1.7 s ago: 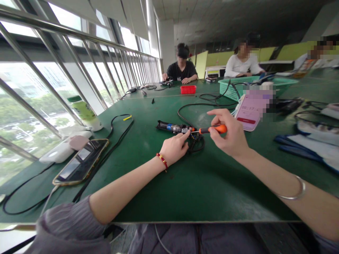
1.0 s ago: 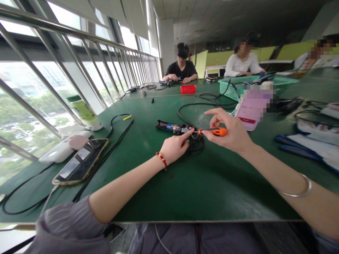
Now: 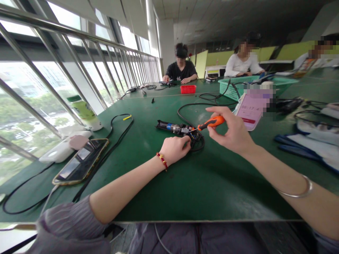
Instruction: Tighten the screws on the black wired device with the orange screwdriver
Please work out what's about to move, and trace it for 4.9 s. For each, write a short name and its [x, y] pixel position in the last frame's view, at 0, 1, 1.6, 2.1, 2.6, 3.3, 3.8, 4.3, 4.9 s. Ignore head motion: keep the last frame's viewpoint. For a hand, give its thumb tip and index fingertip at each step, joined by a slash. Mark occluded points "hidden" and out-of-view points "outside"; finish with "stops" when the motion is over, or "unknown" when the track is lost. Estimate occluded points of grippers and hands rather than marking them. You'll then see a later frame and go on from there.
orange and black screwdriver: [208, 124] [212, 125] [212, 127] [211, 127] [212, 130] [211, 131] [212, 130] [210, 123] [213, 129]
right hand: [210, 128]/[207, 112] [211, 124]/[210, 119] [209, 126]/[210, 114] [206, 127]/[208, 115] [204, 127]/[205, 122] [203, 128]/[206, 117] [202, 128]/[205, 122] [206, 127]/[210, 114] [205, 127]/[206, 123]

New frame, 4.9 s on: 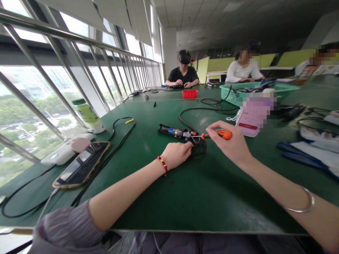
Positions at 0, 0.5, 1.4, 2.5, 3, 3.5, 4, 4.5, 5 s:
orange and black screwdriver: [215, 135] [213, 131] [214, 131] [209, 132] [210, 136] [210, 136] [209, 132] [209, 137] [210, 131]
left hand: [190, 149]/[190, 149] [190, 149]/[190, 149] [191, 149]/[190, 148] [191, 149]/[190, 148] [191, 149]/[190, 148] [190, 149]/[190, 148] [191, 148]/[190, 148] [190, 149]/[190, 148] [189, 148]/[191, 140]
right hand: [207, 132]/[208, 129] [208, 133]/[209, 124] [211, 133]/[211, 130] [206, 134]/[207, 125] [205, 135]/[206, 123] [204, 135]/[205, 129] [205, 136]/[206, 124] [204, 136]/[207, 121] [208, 130]/[210, 123]

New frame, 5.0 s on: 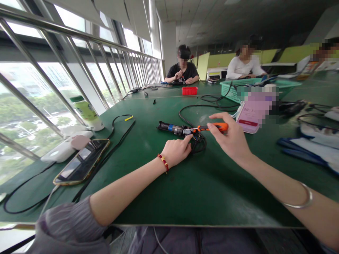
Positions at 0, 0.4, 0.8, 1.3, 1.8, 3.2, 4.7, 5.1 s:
orange and black screwdriver: [210, 128] [210, 131] [210, 133] [209, 132] [208, 130] [209, 135] [209, 128] [208, 129]
right hand: [208, 127]/[210, 120] [205, 129]/[208, 119] [204, 131]/[205, 125] [204, 133]/[204, 124] [204, 134]/[205, 123] [205, 133]/[209, 122] [205, 131]/[208, 120] [205, 133]/[206, 121]

